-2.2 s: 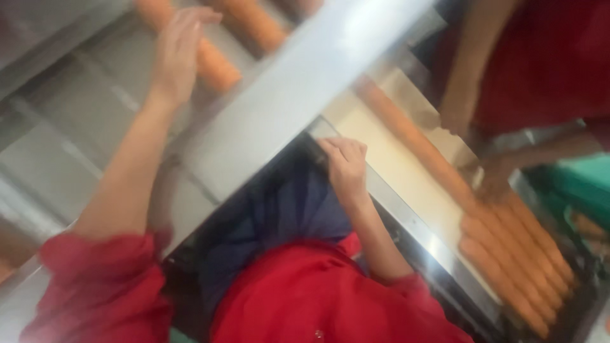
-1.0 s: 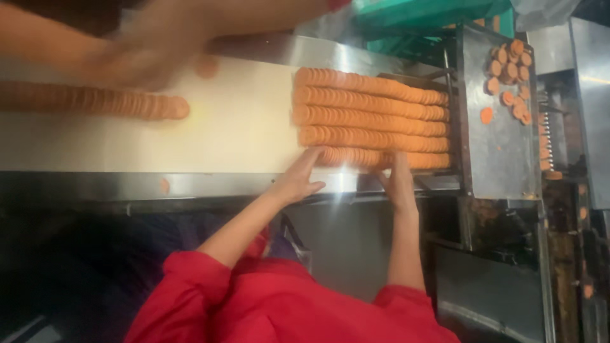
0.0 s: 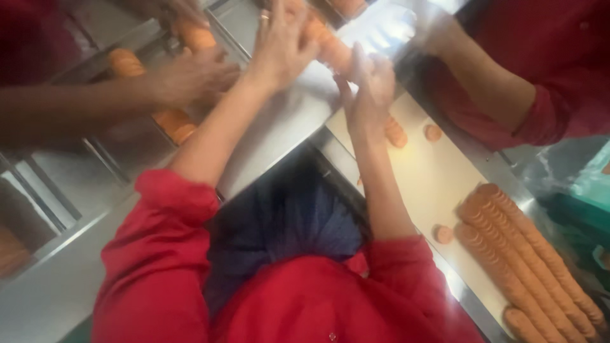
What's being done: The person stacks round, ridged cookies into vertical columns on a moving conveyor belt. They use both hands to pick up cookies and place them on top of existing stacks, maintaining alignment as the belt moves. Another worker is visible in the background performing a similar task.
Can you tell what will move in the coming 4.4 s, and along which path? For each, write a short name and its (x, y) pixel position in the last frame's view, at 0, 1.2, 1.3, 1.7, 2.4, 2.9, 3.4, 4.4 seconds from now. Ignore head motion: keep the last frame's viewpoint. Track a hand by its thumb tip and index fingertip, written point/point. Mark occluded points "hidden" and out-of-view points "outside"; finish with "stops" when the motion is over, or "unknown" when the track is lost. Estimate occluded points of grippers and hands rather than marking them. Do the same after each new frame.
single round orange cookie: (443, 233) (443, 233) (443, 233) (431, 223) hidden hidden hidden hidden
stack of orange cookies: (486, 259) (486, 259) (486, 259) (486, 259) (432, 222) (409, 225) (258, 58) hidden
left hand: (315, 43)/(308, 7) (385, 131)/(389, 118) (394, 158)/(400, 145) (412, 232)/(427, 216) (386, 213)/(404, 193) (390, 204)/(402, 195) (243, 61)/(242, 36) (328, 115)/(335, 101)
right hand: (343, 72)/(359, 42) (405, 234)/(429, 221) (451, 269)/(473, 263) (478, 288)/(506, 283) (427, 254)/(444, 236) (411, 247)/(428, 228) (294, 93)/(304, 58) (430, 235)/(461, 230)

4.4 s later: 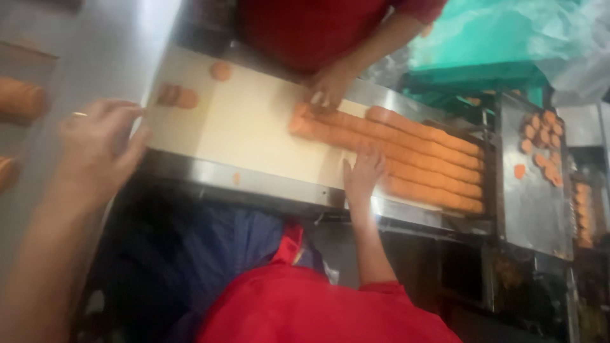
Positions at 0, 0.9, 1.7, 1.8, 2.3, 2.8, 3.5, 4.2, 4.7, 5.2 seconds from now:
stack of orange cookies: (326, 134) (304, 140) (189, 95) (109, 93) outside hidden hidden hidden hidden hidden
stack of orange cookies: hidden hidden (404, 179) (404, 179) (404, 179) (404, 179) (379, 173) (241, 116) outside outside
left hand: (147, 138)/(143, 119) (277, 136)/(281, 121) (179, 103)/(158, 67) (100, 98)/(74, 66) outside (176, 134)/(175, 120) (355, 186)/(354, 152) (216, 131)/(206, 105) outside outside
right hand: (344, 163)/(362, 143) (334, 156)/(333, 134) (229, 112)/(225, 79) (163, 108)/(150, 82) (143, 149)/(126, 142) (437, 188)/(453, 170) (409, 187)/(416, 168) (252, 140)/(261, 114) (23, 138)/outside (68, 181)/(40, 129)

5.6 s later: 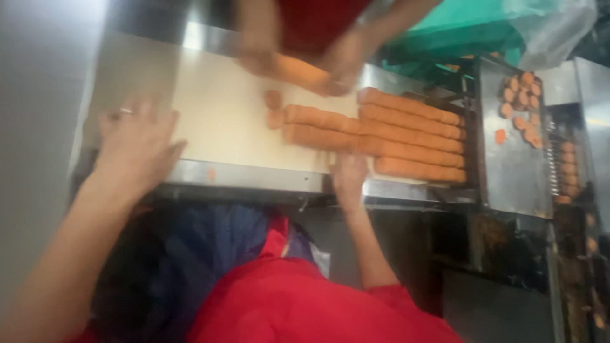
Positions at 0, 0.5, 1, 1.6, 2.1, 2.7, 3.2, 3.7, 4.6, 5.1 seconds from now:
stack of orange cookies: (316, 137) (323, 143) (290, 163) outside outside hidden hidden hidden hidden hidden
stack of orange cookies: hidden hidden hidden (393, 172) (393, 172) (393, 172) (393, 172) (371, 165) outside outside
left hand: (181, 148)/(173, 122) (294, 143)/(299, 128) (270, 161)/(274, 149) outside outside (225, 165)/(220, 137) (343, 189)/(350, 163) (344, 190)/(341, 153) outside unknown
right hand: (331, 165)/(341, 148) (348, 158)/(356, 141) (305, 178)/(304, 154) (48, 145)/(18, 107) (43, 180)/(3, 170) (374, 167)/(385, 151) (432, 184)/(445, 167) (393, 182)/(402, 161) (36, 131)/outside outside

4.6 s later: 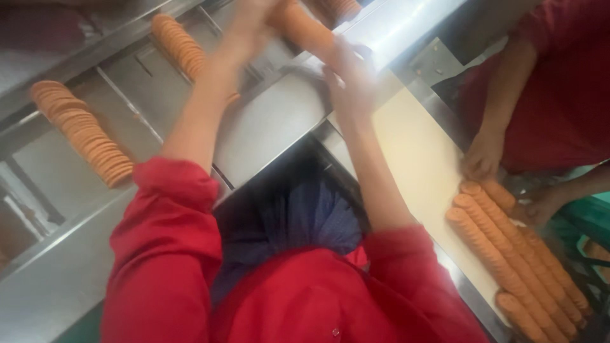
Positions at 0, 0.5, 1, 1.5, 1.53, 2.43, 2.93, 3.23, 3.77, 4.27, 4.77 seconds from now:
stack of orange cookies: (310, 33) (270, 28) hidden hidden hidden hidden hidden hidden hidden hidden hidden
stack of orange cookies: (474, 238) (474, 238) (474, 238) (474, 238) (458, 236) (419, 188) (269, 40) (263, 54) hidden hidden hidden
right hand: (328, 74)/(340, 44) (288, 78)/(302, 44) (426, 232)/(449, 224) (483, 279)/(506, 269) (483, 278)/(505, 267) (418, 204)/(438, 194) (297, 78)/(301, 43) (293, 87)/(300, 56) (449, 250)/(478, 243) outside (517, 339)/(544, 331)

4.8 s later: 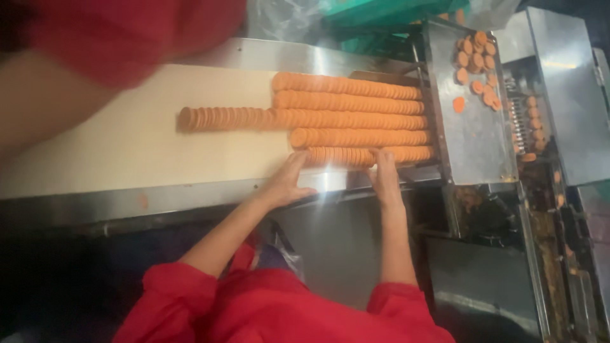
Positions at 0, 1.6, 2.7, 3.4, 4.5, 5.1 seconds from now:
stack of orange cookies: (339, 156) outside hidden hidden hidden hidden
stack of orange cookies: (334, 138) (334, 138) (304, 138) (198, 167) hidden hidden
left hand: (315, 190)/(308, 151) outside (274, 173)/(265, 134) (159, 188)/(159, 175) unknown
right hand: (366, 169)/(371, 149) outside (338, 150)/(343, 131) (215, 188)/(213, 167) outside (290, 149)/(306, 128)

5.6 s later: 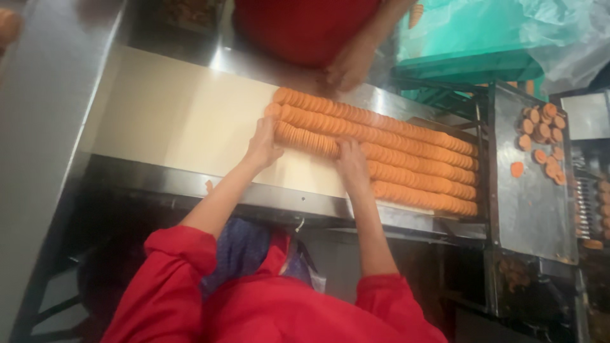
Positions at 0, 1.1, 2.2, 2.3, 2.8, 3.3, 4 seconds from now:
stack of orange cookies: (307, 139) outside hidden hidden hidden hidden hidden
small bunch of orange cookies: hidden hidden (14, 132) (34, 109) hidden hidden hidden
stack of orange cookies: (412, 195) (412, 195) (412, 195) (412, 195) (412, 195) (412, 195) (382, 187)
left hand: (279, 148)/(275, 115) outside (19, 123)/outside (28, 99)/(0, 91) (64, 43)/(57, 33) (212, 131)/(210, 105) (353, 209)/(355, 171)
right hand: (340, 157)/(339, 139) (15, 143)/outside (224, 163)/(213, 158) (244, 167)/(234, 162) (298, 183)/(294, 177) (403, 186)/(417, 175) (415, 206)/(418, 188)

